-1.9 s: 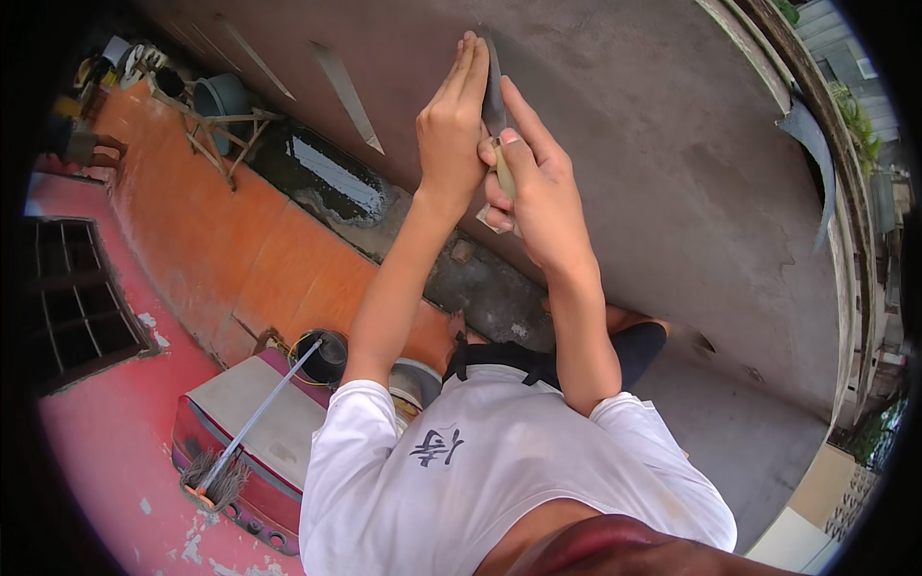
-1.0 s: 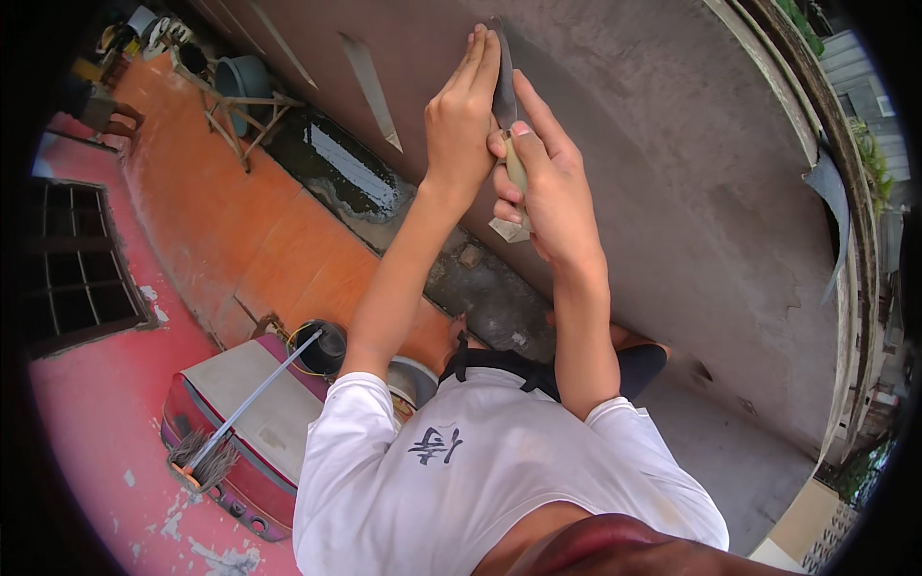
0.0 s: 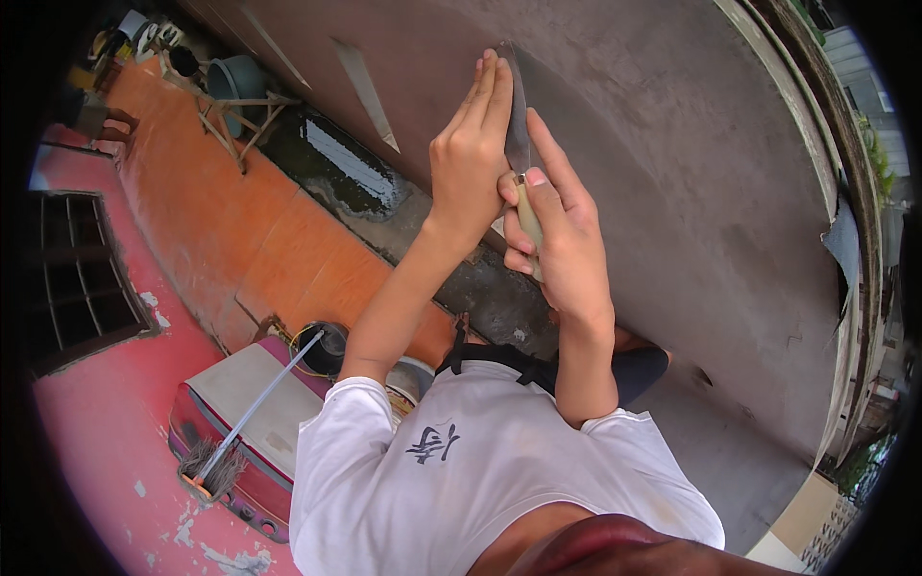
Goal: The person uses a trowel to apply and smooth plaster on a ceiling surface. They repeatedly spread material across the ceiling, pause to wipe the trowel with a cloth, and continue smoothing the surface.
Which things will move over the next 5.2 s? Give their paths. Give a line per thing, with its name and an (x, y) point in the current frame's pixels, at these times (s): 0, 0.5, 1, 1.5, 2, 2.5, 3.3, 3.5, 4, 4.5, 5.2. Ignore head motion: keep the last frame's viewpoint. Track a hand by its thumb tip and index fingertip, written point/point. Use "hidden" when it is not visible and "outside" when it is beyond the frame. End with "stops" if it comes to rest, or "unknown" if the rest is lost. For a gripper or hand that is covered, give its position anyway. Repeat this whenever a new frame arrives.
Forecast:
metal scraper trowel with pale handle: (519, 156) (471, 110) (418, 148) (581, 387) (474, 359) (490, 391) (408, 321) (377, 302) (374, 149) (361, 50) (484, 137)
left hand: (514, 126)/(505, 61) (464, 96)/(458, 31) (414, 148)/(394, 104) (387, 432)/(388, 423) (454, 305)/(452, 288) (366, 356)/(359, 339) (403, 345)/(401, 306) (379, 324)/(369, 282) (371, 167)/(363, 113) (368, 71)/(353, 18) (470, 145)/(477, 74)
right hand: (533, 179)/(529, 126) (482, 130)/(485, 80) (424, 167)/(420, 134) (578, 371)/(579, 355) (487, 383)/(481, 363) (509, 410)/(498, 382) (417, 353)/(424, 313) (386, 336)/(394, 294) (379, 175)/(387, 135) (369, 63)/(371, 40) (478, 183)/(498, 145)

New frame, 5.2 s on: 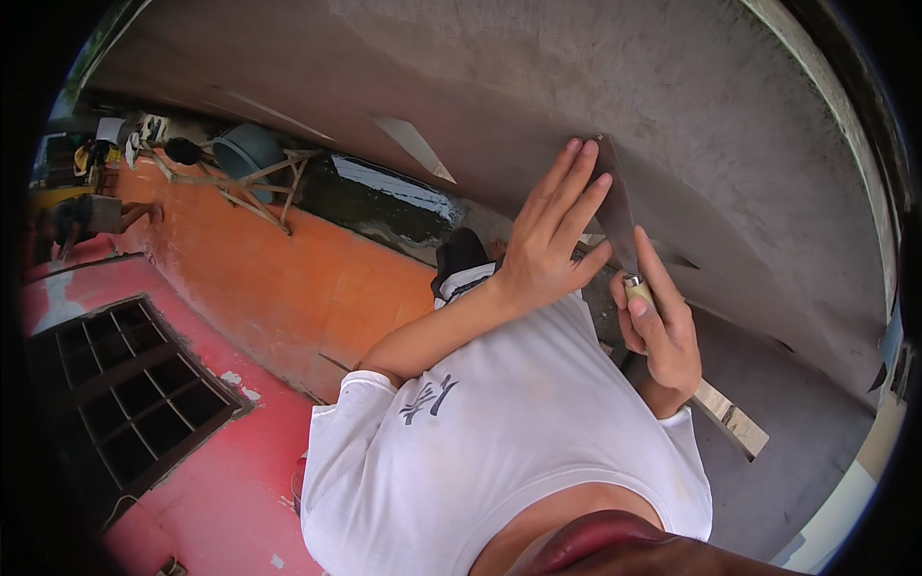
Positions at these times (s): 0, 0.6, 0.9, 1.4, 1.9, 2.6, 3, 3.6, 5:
metal scraper trowel with pale handle: (622, 239) (624, 241) (623, 241) (616, 237) (629, 247) (629, 247) (644, 260) (629, 247) (609, 229)
left hand: (598, 236)/(606, 174) (597, 232)/(604, 172) (594, 229)/(598, 166) (589, 227)/(591, 166) (592, 237)/(601, 178) (592, 236)/(600, 180) (606, 244)/(616, 189) (595, 237)/(600, 180) (576, 213)/(580, 165)
right hand: (635, 300)/(630, 236) (645, 291)/(634, 228) (645, 289)/(633, 227) (645, 285)/(628, 223) (656, 292)/(636, 230) (659, 295)/(641, 232) (670, 302)/(651, 242) (661, 293)/(641, 230) (641, 277)/(623, 211)

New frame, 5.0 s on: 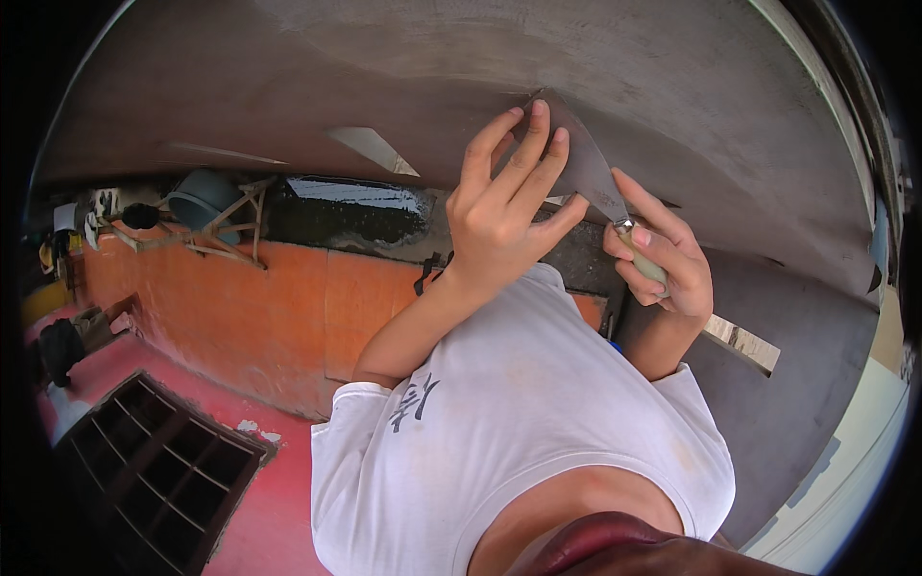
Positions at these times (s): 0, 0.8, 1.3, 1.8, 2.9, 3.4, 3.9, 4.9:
metal scraper trowel with pale handle: (601, 193) (610, 200) (614, 205) (598, 202) (587, 189) (600, 202) (606, 206) (614, 218)
left hand: (565, 184)/(563, 137) (572, 188)/(576, 138) (573, 197)/(579, 145) (565, 196)/(571, 146) (570, 194)/(553, 132) (579, 206)/(576, 148) (577, 210)/(575, 146) (588, 210)/(580, 155)
right hand: (641, 233)/(609, 173) (647, 241)/(617, 183) (646, 242)/(618, 184) (633, 236)/(601, 183) (630, 219)/(593, 174) (632, 243)/(604, 190) (633, 240)/(605, 184) (643, 254)/(616, 200)

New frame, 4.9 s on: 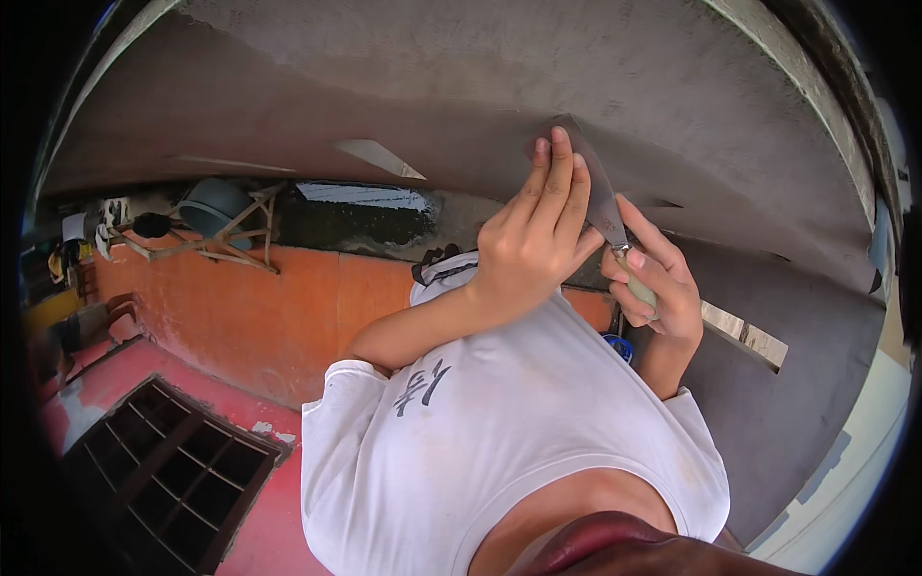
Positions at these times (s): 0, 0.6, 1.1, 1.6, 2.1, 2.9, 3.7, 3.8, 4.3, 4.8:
metal scraper trowel with pale handle: (605, 216) (596, 207) (581, 197) (562, 195) (575, 202) (521, 182) (507, 176) (515, 184) (480, 167) (427, 157)
left hand: (580, 209)/(569, 157) (570, 196)/(562, 146) (561, 192)/(546, 145) (546, 193)/(528, 140) (555, 193)/(538, 144) (508, 181)/(481, 129) (496, 170)/(459, 120) (499, 175)/(464, 124) (463, 164)/(429, 116) (415, 156)/(379, 110)
right hand: (634, 250)/(607, 198) (625, 240)/(600, 187) (614, 232)/(587, 182) (595, 229)/(568, 180) (606, 236)/(580, 185) (550, 211)/(526, 170) (537, 209)/(511, 161) (543, 210)/(515, 163) (505, 193)/(478, 147) (451, 176)/(426, 138)

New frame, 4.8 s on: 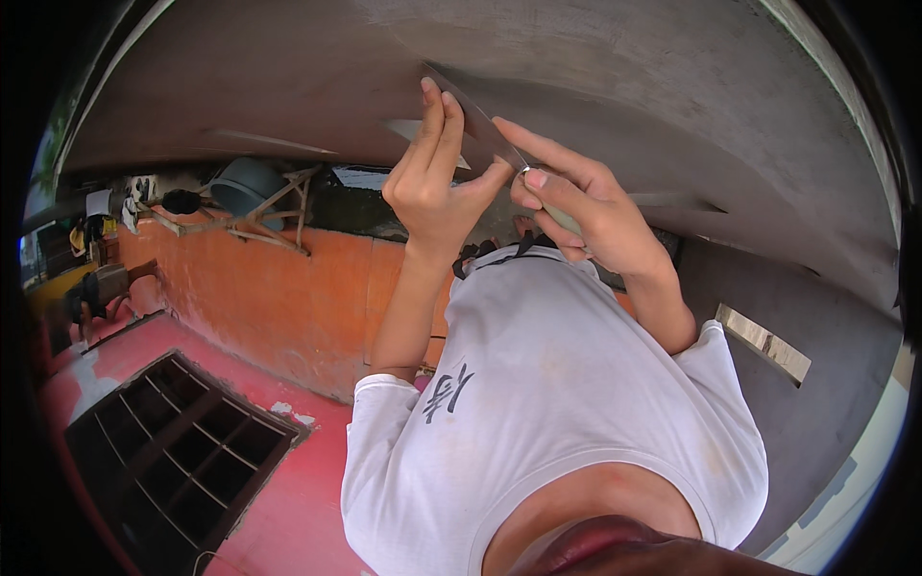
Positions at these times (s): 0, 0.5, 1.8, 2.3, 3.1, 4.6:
metal scraper trowel with pale handle: (504, 150) (539, 170) (506, 160) (476, 151) (498, 152) (456, 137)
left hand: (487, 148)/(455, 97) (519, 173)/(498, 114) (457, 134)/(465, 91) (451, 123)/(447, 84) (466, 110)/(460, 80) (419, 95)/(423, 55)
right hand: (534, 171)/(503, 130) (565, 197)/(543, 152) (528, 185)/(505, 139) (506, 186)/(489, 136) (528, 187)/(517, 122) (482, 172)/(465, 115)

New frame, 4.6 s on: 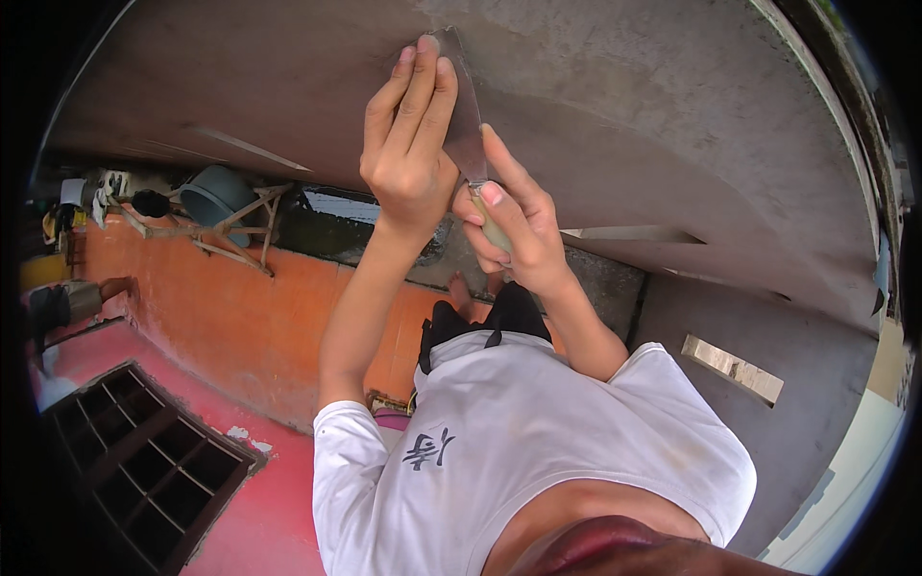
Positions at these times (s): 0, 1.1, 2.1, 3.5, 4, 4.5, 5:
metal scraper trowel with pale handle: (468, 150) (465, 140) (463, 129) (436, 122) (418, 84) (418, 54) (512, 264)
left hand: (434, 102)/(450, 58) (428, 91)/(452, 54) (439, 76)/(446, 47) (418, 51)/(415, 9) (401, 11)/outside outside (463, 284)/(470, 239)
right hand: (492, 190)/(477, 129) (487, 186)/(479, 115) (493, 186)/(477, 114) (473, 178)/(464, 84) (458, 146)/(460, 51) (455, 108)/(457, 12) (522, 284)/(522, 255)

